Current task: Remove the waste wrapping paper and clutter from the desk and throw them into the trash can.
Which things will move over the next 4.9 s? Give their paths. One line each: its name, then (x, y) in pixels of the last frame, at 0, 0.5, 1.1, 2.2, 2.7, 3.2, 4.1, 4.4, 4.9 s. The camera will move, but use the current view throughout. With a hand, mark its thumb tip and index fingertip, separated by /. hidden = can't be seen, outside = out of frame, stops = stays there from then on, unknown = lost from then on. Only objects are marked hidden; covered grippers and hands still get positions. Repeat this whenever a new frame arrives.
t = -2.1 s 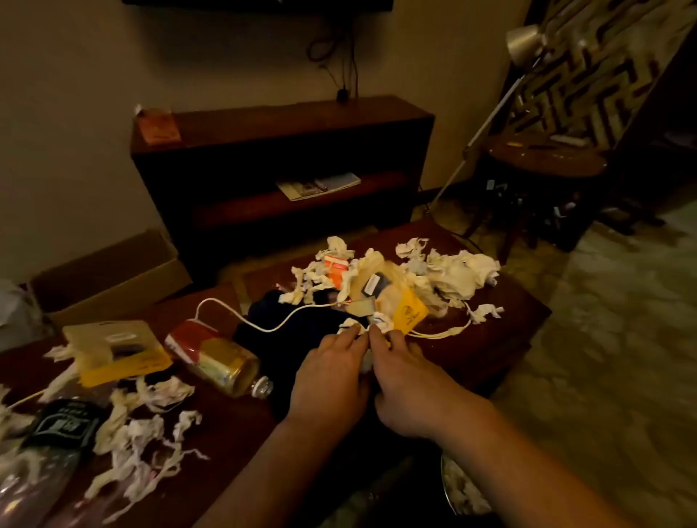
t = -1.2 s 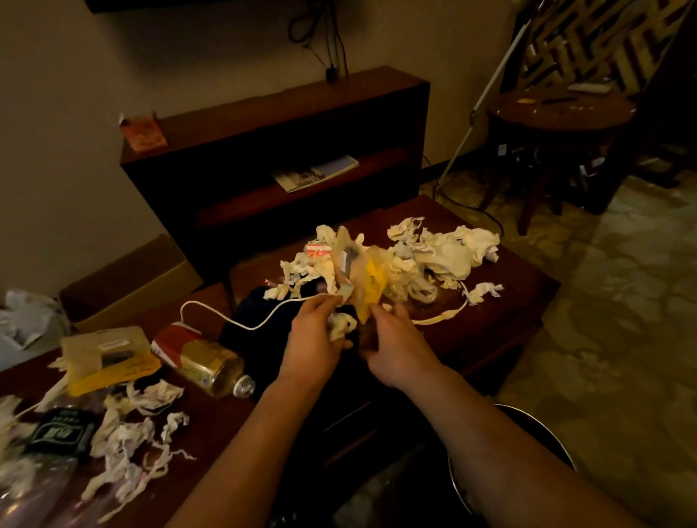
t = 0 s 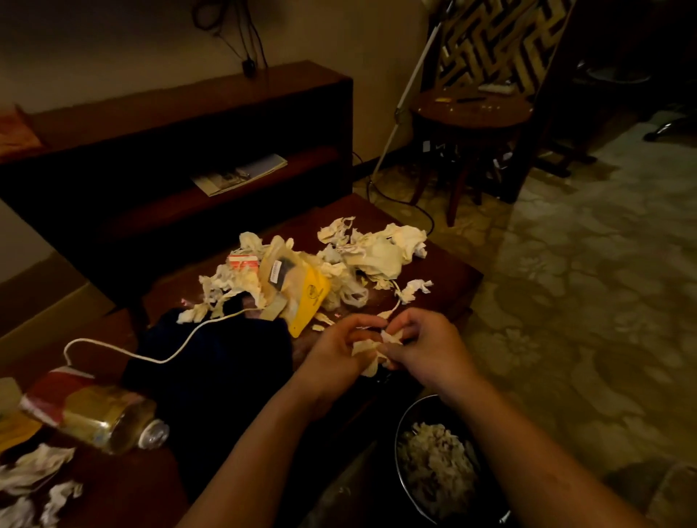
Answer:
small crumpled tissue wad: (374, 351) (443, 382) hidden hidden hidden hidden hidden hidden hidden
crumpled clear plastic wrap: (346, 286) (346, 286) (346, 286) (361, 287) (378, 295) (421, 312) (459, 423) hidden hidden
small white tissue scrap: (414, 290) (414, 290) (414, 290) (414, 290) (414, 290) (414, 290) (414, 290) (414, 290) (404, 311)
left hand: (375, 357)/(382, 329) (450, 385)/(451, 374) (457, 388)/(464, 381) (375, 338)/(355, 286) (384, 341)/(381, 320) (390, 320)/(389, 307) (448, 398)/(446, 373) (423, 339)/(423, 310) (403, 333)/(401, 298)
right hand: (377, 349)/(386, 338) (450, 383)/(464, 383) (470, 383)/(472, 387) (377, 325)/(371, 317) (377, 321)/(391, 314) (432, 337)/(430, 314) (480, 364)/(477, 360) (433, 321)/(433, 279) (412, 316)/(411, 311)

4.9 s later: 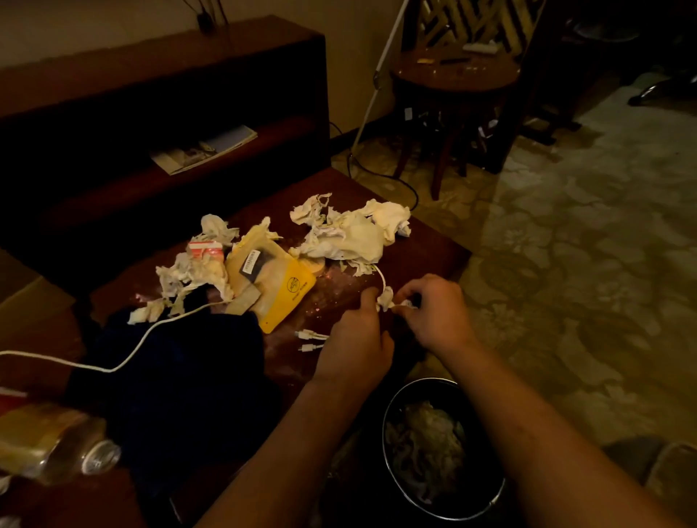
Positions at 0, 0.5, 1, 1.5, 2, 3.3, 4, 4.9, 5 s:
small white tissue scrap: (387, 299) (430, 358) hidden hidden hidden hidden hidden hidden hidden
pale translucent plastic bag: (354, 237) (354, 237) (354, 237) (354, 237) (366, 255) (422, 378) (443, 445) stops
tiny pale paper scrap: hidden hidden hidden hidden hidden hidden hidden (403, 315) (425, 342)
left hand: (385, 326)/(381, 287) (447, 369)/(441, 350) (435, 340)/(431, 319) (349, 339)/(345, 345) (337, 343)/(325, 342) (357, 298)/(366, 268) (416, 303)/(422, 300) (371, 289)/(379, 272) (389, 297)/(399, 281)
right hand: (395, 306)/(393, 300) (456, 368)/(456, 364) (464, 373)/(461, 374) (352, 284)/(369, 235) (358, 282)/(379, 231) (460, 371)/(449, 359) (436, 332)/(422, 321) (408, 313)/(406, 315) (432, 343)/(435, 343)

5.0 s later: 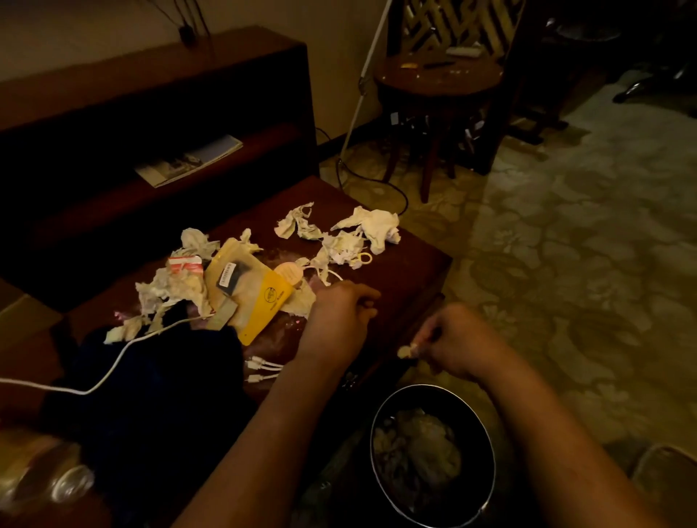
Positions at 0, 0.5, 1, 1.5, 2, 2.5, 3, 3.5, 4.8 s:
yellow plastic packaging pouch: (247, 291) (247, 291) (257, 280) (250, 291) stops
tiny pale paper scrap: (406, 352) (411, 422) hidden hidden hidden hidden hidden hidden hidden
flat stained tissue: (300, 299) (300, 299) (309, 303) (332, 314) (431, 404) hidden hidden hidden hidden
ragged crumpled tissue: (341, 248) (341, 248) (341, 248) (341, 248) (341, 248) (341, 248) (330, 263) (362, 275) hidden
white plastic strip with ring: (362, 259) (362, 259) (362, 259) (362, 259) (362, 259) (362, 259) hidden hidden (383, 299)
left hand: (369, 307)/(378, 290) (397, 319)/(412, 315) (269, 309)/(250, 262) (293, 283)/(302, 269) (414, 334)/(428, 321) (368, 293)/(370, 305) (322, 294)/(327, 304) (320, 297)/(328, 298) (382, 304)/(377, 293)
right hand: (414, 351)/(416, 352) (429, 354)/(436, 360) (299, 319)/(314, 292) (354, 320)/(354, 322) (432, 397)/(441, 379) (383, 283)/(389, 263) (334, 278)/(334, 270) (381, 271)/(375, 263) (438, 348)/(418, 351)

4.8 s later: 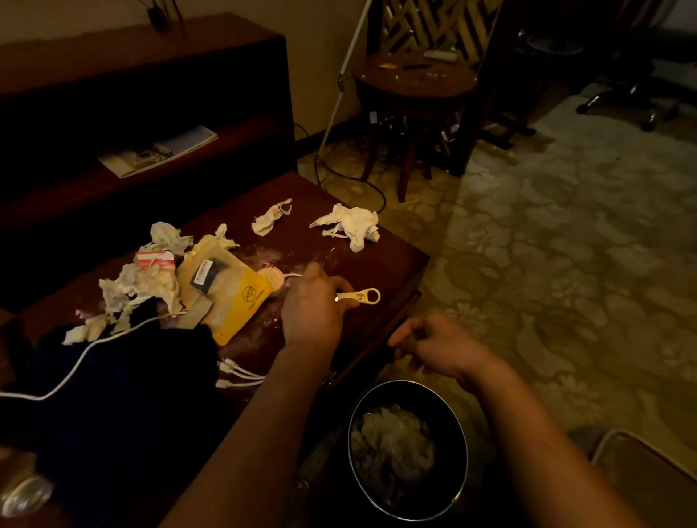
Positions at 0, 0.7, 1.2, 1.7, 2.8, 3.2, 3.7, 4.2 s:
white plastic strip with ring: (358, 296) (400, 326) (405, 403) hidden hidden hidden hidden hidden
large crumpled white tissue: (352, 223) (352, 223) (352, 223) (352, 223) (372, 275) (404, 292) (417, 436) (417, 436)
torn tissue strip: hidden hidden hidden hidden hidden (389, 268) (386, 284) (377, 287)
left hand: (357, 301)/(352, 290) (368, 321)/(373, 302) (373, 313)/(371, 300) (339, 299)/(340, 250) (352, 276)/(352, 262) (388, 305)/(405, 293) (380, 325)/(368, 290) (347, 292)/(350, 293)
right hand: (411, 344)/(391, 346) (406, 312)/(408, 326) (398, 380)/(405, 385) (360, 281)/(366, 251) (383, 279)/(381, 290) (400, 306)/(400, 285) (402, 328)/(401, 327) (381, 285)/(383, 281)

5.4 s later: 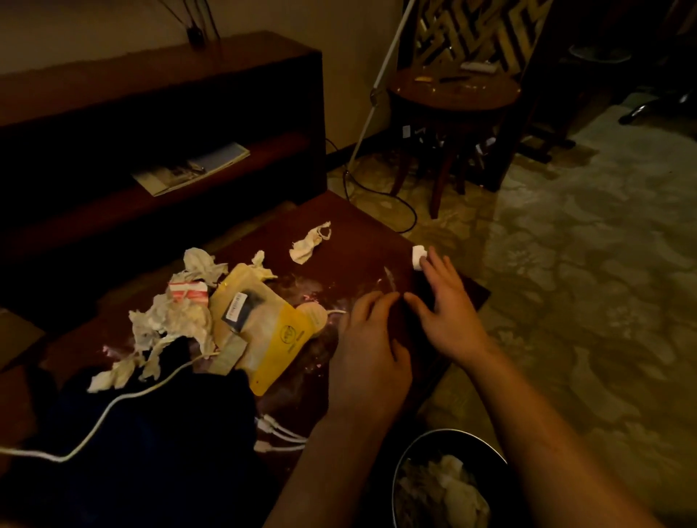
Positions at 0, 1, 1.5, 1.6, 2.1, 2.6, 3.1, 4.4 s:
twisted tissue piece: (309, 244) (309, 244) (309, 244) (309, 244) (309, 244) (293, 242) (379, 348) hidden
left hand: (393, 331)/(401, 283) (415, 352)/(437, 300) (415, 375)/(428, 317) (392, 375)/(395, 314) (326, 335)/(306, 263) (303, 319)/(272, 254) (297, 309)/(272, 256) (338, 327)/(334, 281)
right hand: (404, 291)/(420, 251) (451, 385)/(445, 388) (455, 395)/(468, 406) (422, 372)/(435, 396) (330, 292)/(335, 253) (285, 254)/(287, 234) (370, 343)/(367, 347) (354, 305)/(359, 267)

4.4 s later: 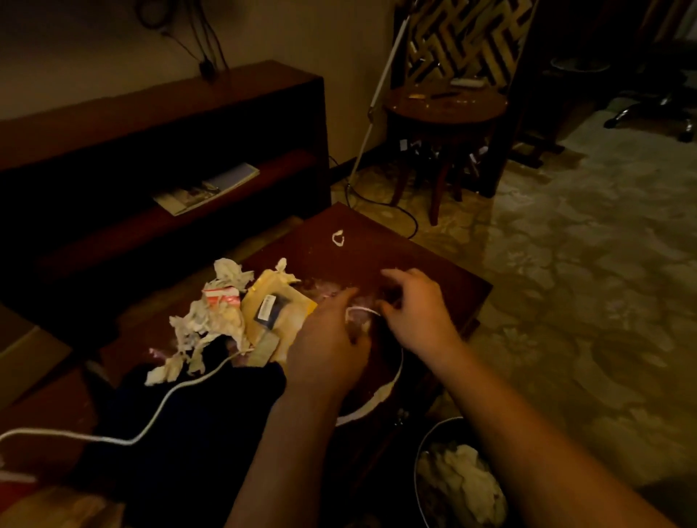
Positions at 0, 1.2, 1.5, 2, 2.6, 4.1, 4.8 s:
yellow plastic packaging pouch: (276, 315) (276, 315) (276, 315) (276, 315) (276, 315) (282, 315) (420, 382)
left hand: (367, 320)/(361, 280) (349, 326)/(349, 300) (323, 362)/(330, 343) (311, 332)/(324, 324) (329, 332)/(346, 330) (295, 368)/(279, 325) (402, 369)/(368, 318)
right hand: (377, 302)/(380, 270) (467, 423)/(465, 425) (460, 398)/(464, 409) (360, 326)/(358, 314) (448, 402)/(452, 402) (303, 330)/(326, 300) (469, 417)/(472, 414)

